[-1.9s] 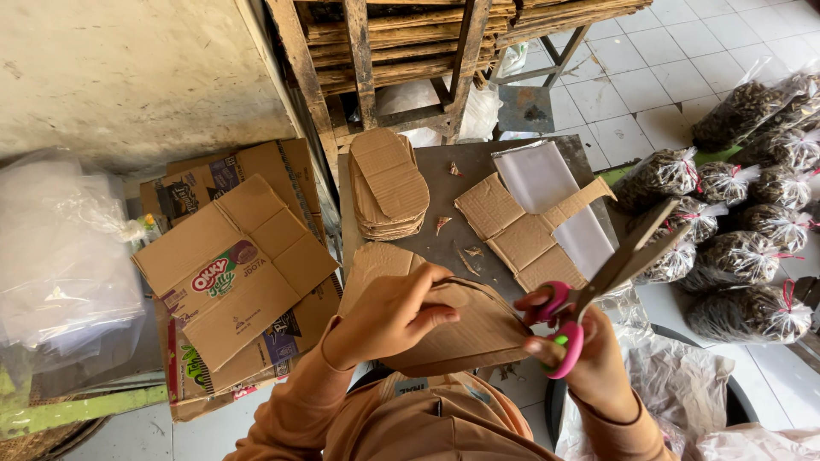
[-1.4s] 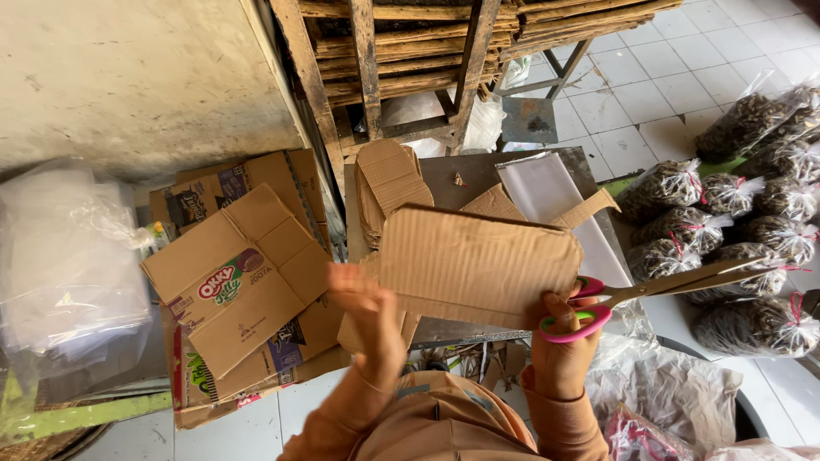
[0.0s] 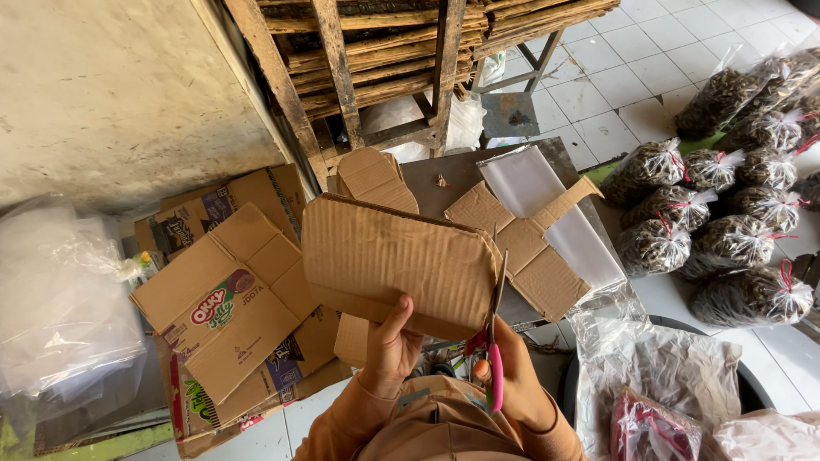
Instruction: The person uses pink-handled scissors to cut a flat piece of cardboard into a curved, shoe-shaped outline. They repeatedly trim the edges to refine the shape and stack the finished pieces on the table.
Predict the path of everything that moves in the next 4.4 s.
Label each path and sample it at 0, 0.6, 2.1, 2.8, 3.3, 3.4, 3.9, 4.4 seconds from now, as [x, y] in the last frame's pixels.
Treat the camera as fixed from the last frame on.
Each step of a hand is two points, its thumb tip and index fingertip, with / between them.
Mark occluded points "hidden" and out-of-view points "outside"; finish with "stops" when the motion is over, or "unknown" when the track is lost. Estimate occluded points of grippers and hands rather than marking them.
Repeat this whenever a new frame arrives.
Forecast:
pink-handled scissors: [492, 330] [501, 332] [506, 326] [519, 349] [525, 346] [551, 332] [558, 303] [534, 306]
rounded cardboard piece with folded flap: [400, 265] [398, 265] [435, 316] [426, 325] [428, 313] [435, 297] [365, 188] [381, 193]
left hand: [405, 299]/[402, 282] [397, 304]/[394, 287] [416, 341]/[423, 314] [391, 338]/[395, 318] [390, 327]/[375, 318] [394, 315]/[388, 303] [354, 191]/[328, 179] [369, 310]/[319, 290]
right hand: [482, 369]/[465, 327] [488, 370]/[482, 350] [484, 369]/[503, 323] [506, 384]/[534, 355] [506, 380]/[531, 348] [527, 368]/[531, 329] [541, 318]/[528, 321] [517, 316]/[512, 323]

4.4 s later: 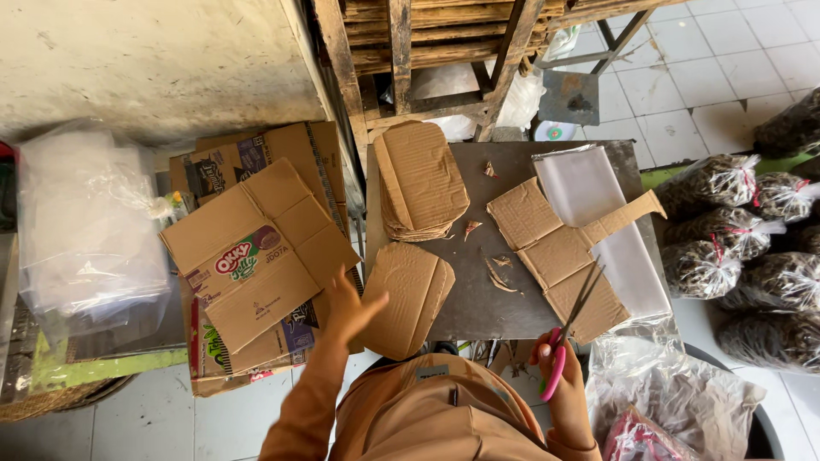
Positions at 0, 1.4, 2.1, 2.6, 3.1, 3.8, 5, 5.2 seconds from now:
pink-handled scissors: [564, 336] [629, 304] [574, 354] [547, 360] [555, 350] [555, 376] [534, 383] [536, 381]
irregular creased cardboard sheet: [556, 257] [554, 271] [553, 279] [535, 294] [525, 287] [510, 300] [493, 335] [479, 356]
left hand: [386, 295]/[339, 264] [486, 281]/[442, 253] [528, 276]/[520, 245] [512, 291]/[499, 257] [503, 291]/[503, 269] [512, 285]/[484, 271] [520, 322]/[490, 297] [519, 343]/[496, 315]
right hand: [543, 343]/[535, 347] [589, 318]/[600, 313] [553, 374]/[551, 357] [531, 365]/[527, 377] [528, 364]/[530, 368] [555, 412]/[538, 395] [516, 389]/[509, 394] [530, 402]/[513, 390]

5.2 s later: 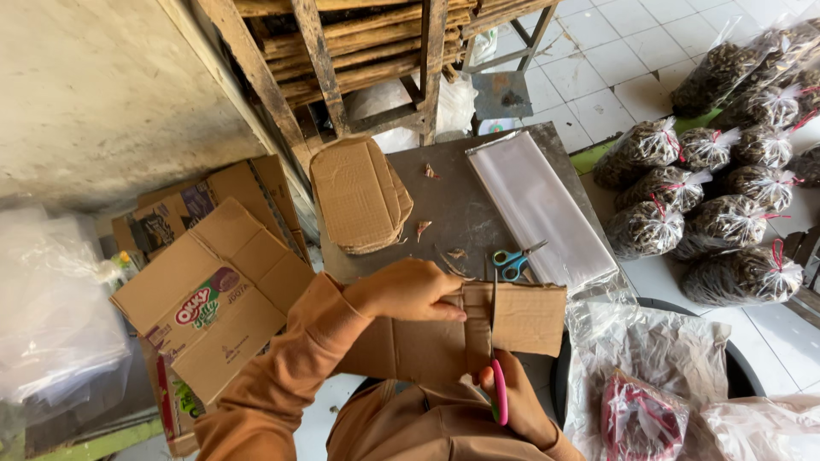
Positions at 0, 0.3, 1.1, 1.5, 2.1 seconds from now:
pink-handled scissors: [495, 355] [510, 332] [577, 269] [492, 327] [517, 306]
irregular creased cardboard sheet: [425, 339] [423, 322] [460, 272] [404, 249] [446, 298]
left hand: [462, 320]/[439, 299] [465, 300]/[438, 282] [454, 304]/[473, 305] [434, 285]/[441, 280] [357, 280]/[381, 244]
right hand: [489, 375]/[478, 370] [493, 354]/[486, 360] [534, 304]/[537, 297] [495, 349]/[462, 330] [499, 334]/[490, 322]

